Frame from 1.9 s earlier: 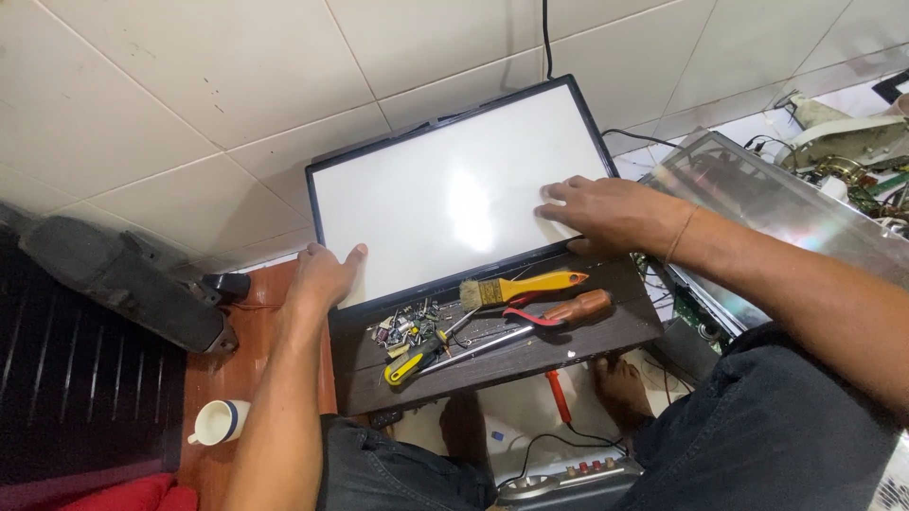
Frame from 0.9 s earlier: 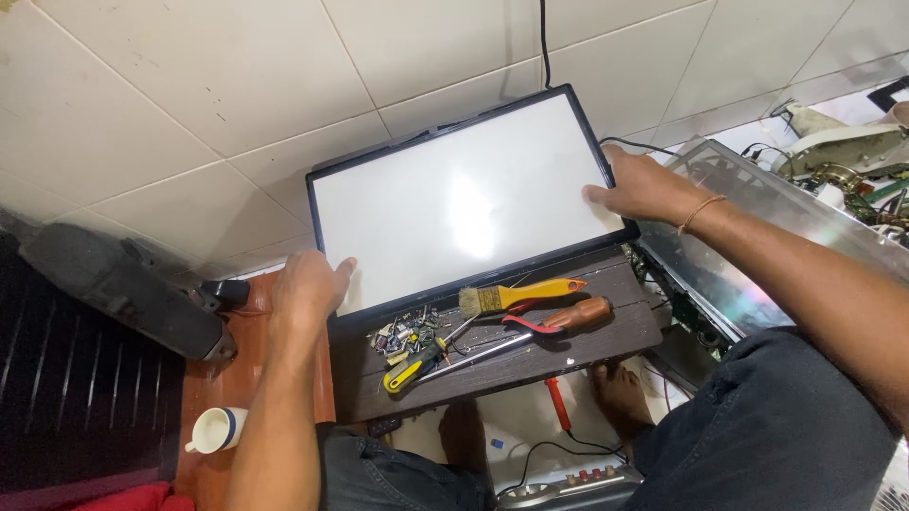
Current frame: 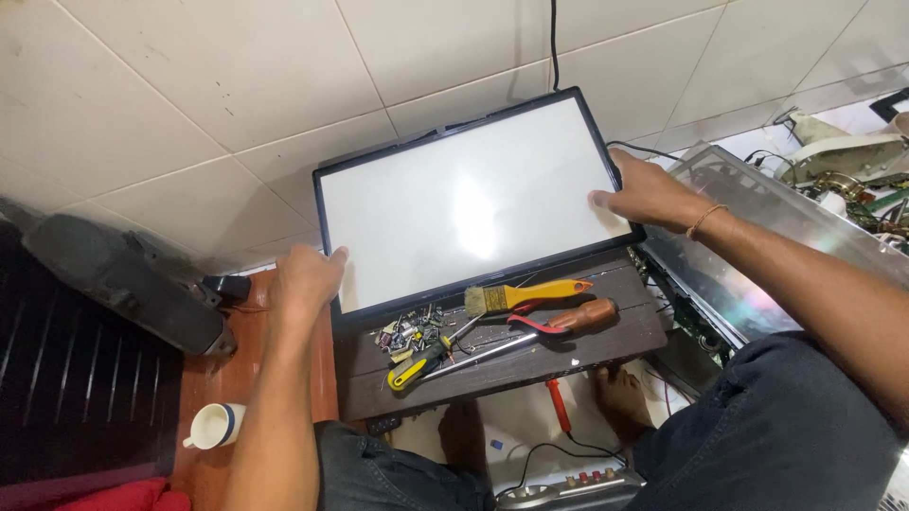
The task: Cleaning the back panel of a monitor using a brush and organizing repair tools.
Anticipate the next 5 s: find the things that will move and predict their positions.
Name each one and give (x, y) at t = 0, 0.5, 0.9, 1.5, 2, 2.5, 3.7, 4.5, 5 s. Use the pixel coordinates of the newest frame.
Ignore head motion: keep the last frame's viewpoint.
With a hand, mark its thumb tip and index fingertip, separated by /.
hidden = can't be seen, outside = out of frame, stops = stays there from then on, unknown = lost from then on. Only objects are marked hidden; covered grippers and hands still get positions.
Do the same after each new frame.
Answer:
left hand: (337, 254)/(323, 272) (347, 256)/(320, 267) (351, 258)/(315, 258) (438, 273)/(406, 234) (450, 280)/(423, 239) (364, 253)/(327, 242) (364, 264)/(329, 263) (360, 265)/(335, 280) (348, 262)/(325, 276)
right hand: (594, 195)/(610, 160) (591, 194)/(610, 161) (599, 187)/(613, 156) (610, 224)/(615, 166) (625, 244)/(601, 170) (620, 247)/(599, 174) (622, 240)/(601, 173) (592, 211)/(612, 156) (593, 192)/(614, 173)

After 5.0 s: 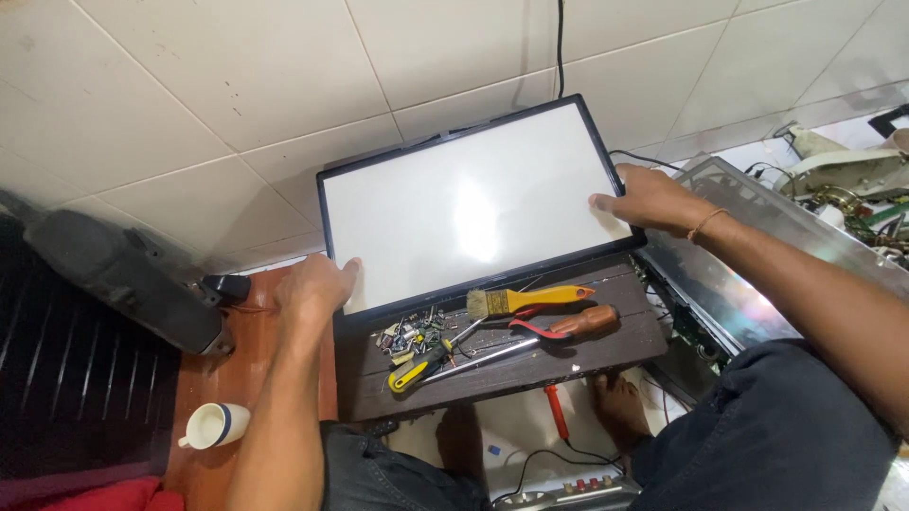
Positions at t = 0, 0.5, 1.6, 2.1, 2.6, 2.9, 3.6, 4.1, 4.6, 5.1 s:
yellow-handled paintbrush: (527, 299) (527, 299) (578, 172) (441, 240) (412, 278) (448, 204) (406, 223) (392, 260) (414, 225) (484, 146)
left hand: (352, 264)/(328, 278) (362, 267)/(337, 281) (358, 257)/(332, 260) (360, 258)/(324, 251) (355, 253)/(328, 245) (348, 252)/(334, 244) stops
right hand: (594, 200)/(615, 182) (594, 204)/(618, 177) (584, 184)/(596, 161) (438, 230)/(445, 222) (413, 272)/(407, 255) (451, 217)/(442, 199) (413, 237)/(405, 227) (417, 262)/(404, 260) (445, 254)/(411, 221) (490, 174)/(486, 163)

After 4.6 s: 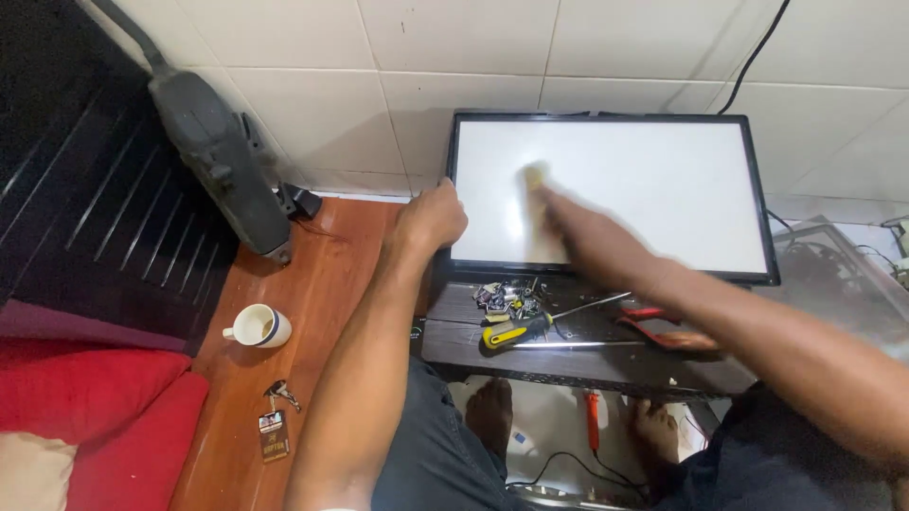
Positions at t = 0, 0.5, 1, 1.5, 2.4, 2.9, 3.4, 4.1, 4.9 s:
yellow-handled paintbrush: (543, 194) (638, 138) (535, 193) (530, 172) (481, 202) (600, 243) (727, 236) (750, 227) (764, 236)
left hand: (448, 206)/(438, 188) (449, 206)/(440, 187) (448, 204)/(441, 191) (443, 209)/(433, 187) (443, 206)/(434, 194) (441, 208)/(436, 195) (458, 218)/(429, 188) (464, 225)/(429, 199) (467, 230)/(430, 202)
right hand: (563, 232)/(540, 189) (629, 169)/(631, 156) (564, 230)/(539, 194) (541, 208)/(529, 163) (489, 226)/(489, 209) (627, 260)/(601, 238) (729, 240)/(727, 225) (744, 236)/(731, 246) (769, 246)/(754, 248)

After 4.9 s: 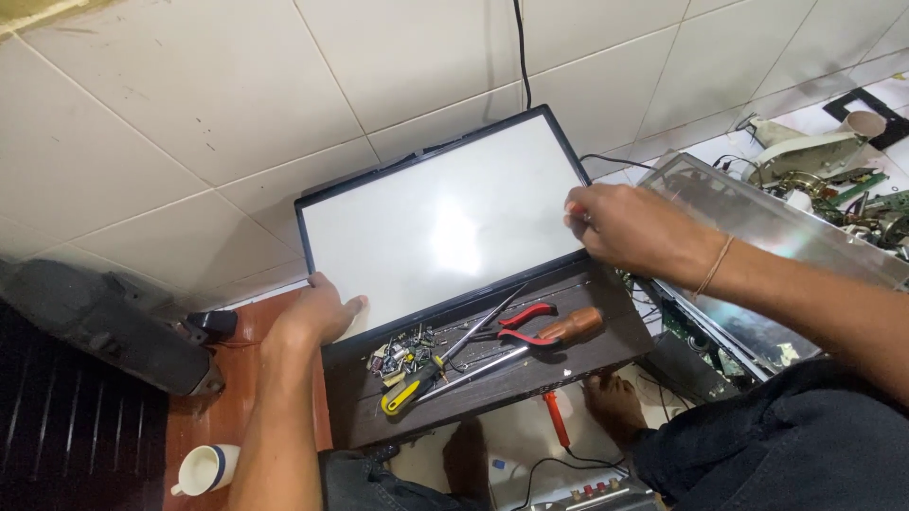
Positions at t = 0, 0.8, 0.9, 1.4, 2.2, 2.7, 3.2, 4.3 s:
yellow-handled paintbrush: (577, 213) (537, 198) (531, 197) (525, 209) (409, 317) (457, 432) (494, 449) (492, 431)
left hand: (354, 295)/(315, 282) (350, 301)/(309, 286) (349, 301)/(308, 285) (353, 298)/(312, 283) (343, 298)/(303, 283) (386, 272)/(346, 251) (478, 293)/(454, 256) (470, 326)/(461, 291)
right hand: (582, 221)/(577, 225) (551, 207)/(553, 215) (547, 209)/(550, 214) (542, 216)/(549, 218) (410, 327)/(412, 335) (486, 438)/(483, 437) (523, 446)/(523, 439) (512, 442)/(514, 429)

